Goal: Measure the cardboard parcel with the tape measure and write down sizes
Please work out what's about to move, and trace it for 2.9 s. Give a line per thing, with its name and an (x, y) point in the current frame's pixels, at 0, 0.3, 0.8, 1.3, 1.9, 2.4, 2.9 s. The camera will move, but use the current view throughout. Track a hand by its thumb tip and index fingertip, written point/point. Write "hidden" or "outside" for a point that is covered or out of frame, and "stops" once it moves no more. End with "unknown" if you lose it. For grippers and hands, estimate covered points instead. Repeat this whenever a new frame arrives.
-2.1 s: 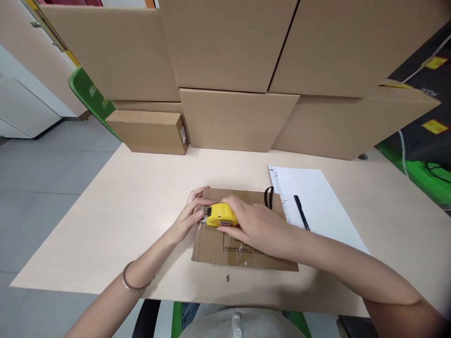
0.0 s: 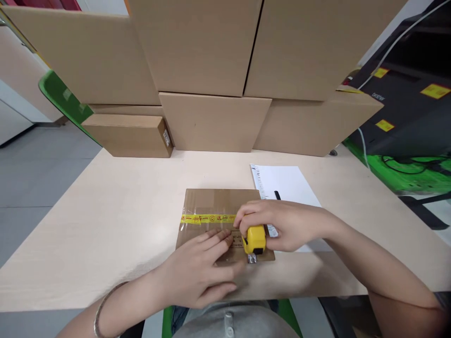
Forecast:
yellow tape measure: (255, 239) (248, 189) (244, 173) (262, 252) (297, 207) (266, 191) (200, 207)
cardboard parcel with yellow tape: (223, 223) (223, 223) (223, 223) (223, 223) (226, 220) (231, 213) (229, 222)
left hand: (235, 287)/(246, 262) (240, 291)/(256, 259) (240, 291)/(255, 258) (232, 278)/(241, 248) (186, 201)/(186, 178) (191, 240)/(178, 186) (189, 245)/(170, 189)
right hand: (265, 238)/(247, 245) (255, 191)/(239, 192) (249, 178)/(236, 175) (278, 258)/(257, 252) (295, 209)/(288, 213) (258, 202)/(255, 175) (194, 217)/(181, 204)

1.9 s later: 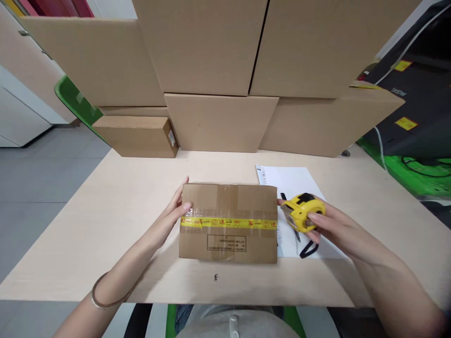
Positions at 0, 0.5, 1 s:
yellow tape measure: (304, 211) (270, 194) (201, 210)
left hand: (189, 202)/(189, 179) (193, 242)/(181, 188) (192, 246)/(173, 190)
right hand: (302, 213)/(294, 217) (261, 206)/(259, 178) (196, 220)/(183, 205)

